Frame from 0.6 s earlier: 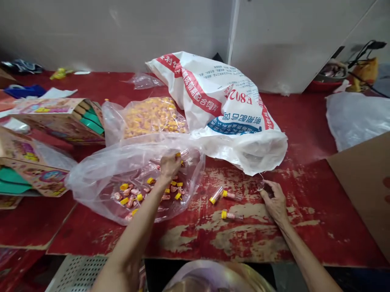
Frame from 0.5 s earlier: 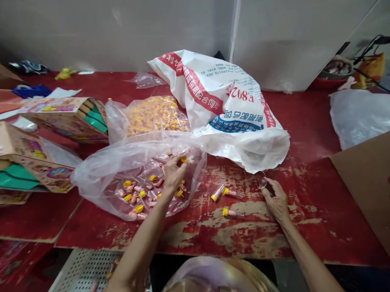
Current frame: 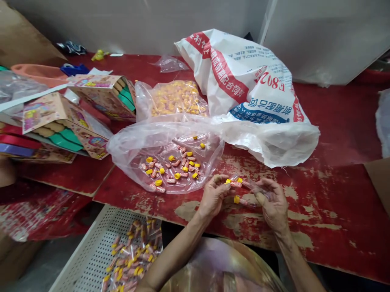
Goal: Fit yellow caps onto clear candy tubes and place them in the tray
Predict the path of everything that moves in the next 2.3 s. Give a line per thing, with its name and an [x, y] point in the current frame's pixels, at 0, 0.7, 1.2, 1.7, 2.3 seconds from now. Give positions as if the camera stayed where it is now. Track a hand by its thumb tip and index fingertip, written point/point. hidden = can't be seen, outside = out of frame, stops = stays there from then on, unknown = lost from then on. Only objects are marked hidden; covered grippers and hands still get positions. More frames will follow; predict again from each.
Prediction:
yellow cap with pink candy: [232, 183] [235, 187] [260, 201] [263, 203] [255, 200]
clear candy tube: [258, 190] [244, 193] [265, 204] [264, 204] [262, 203]
left hand: [232, 185]/[227, 178] [234, 188]/[235, 185] [250, 205]/[255, 205] [236, 192]/[241, 184] [244, 210]/[248, 204]
right hand: [257, 194]/[261, 182] [245, 198]/[241, 187] [262, 204]/[261, 203] [267, 205]/[267, 207] [266, 205]/[263, 199]

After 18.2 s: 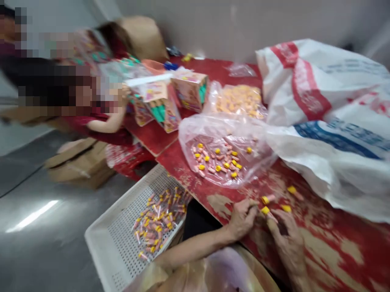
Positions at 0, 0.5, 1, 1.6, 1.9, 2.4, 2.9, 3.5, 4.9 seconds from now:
yellow cap with pink candy: [265, 211] hidden hidden [261, 228] [252, 221] [253, 219] [249, 220] [244, 216] [244, 219]
clear candy tube: [272, 217] hidden hidden [262, 217] [255, 214] [254, 211] [250, 212] [246, 207] [244, 211]
yellow-capped candy tube: [270, 199] [270, 199] [270, 199] [270, 199] [270, 199] [270, 199] [273, 200] [289, 222] [247, 215]
yellow-capped candy tube: [288, 212] [288, 212] [288, 212] [288, 212] [297, 234] [270, 217] [244, 201] [239, 202] [238, 203]
left hand: [256, 210]/[263, 210] [258, 208]/[261, 207] [275, 233]/[289, 221] [264, 219]/[265, 199] [259, 206]/[261, 198] [259, 203]/[260, 196] [252, 201]/[254, 195] [243, 196]/[253, 193] [248, 204]/[252, 193]
right hand: [274, 223]/[272, 217] [287, 237]/[284, 235] [284, 232]/[278, 227] [292, 222]/[295, 215] [298, 232]/[299, 235] [297, 232]/[301, 239] [273, 213]/[269, 198] [294, 222]/[294, 224] [299, 198]/[300, 189]

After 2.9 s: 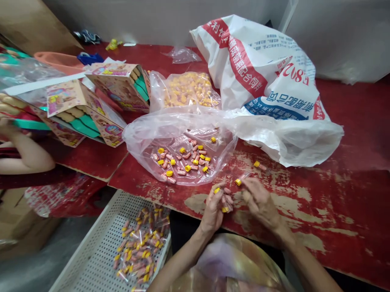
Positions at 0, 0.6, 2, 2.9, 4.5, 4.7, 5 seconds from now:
yellow-capped candy tube: [242, 179] [259, 190] [224, 203] [231, 197] hidden hidden hidden
left hand: [223, 190]/[224, 183] [214, 189]/[223, 181] [220, 196]/[222, 182] [214, 188]/[222, 179] unknown
right hand: [243, 193]/[236, 181] [262, 191]/[262, 191] [260, 169]/[260, 161] [254, 185]/[258, 187] [235, 205]/[228, 202] [283, 215]/[277, 206] [335, 236]/[332, 228]

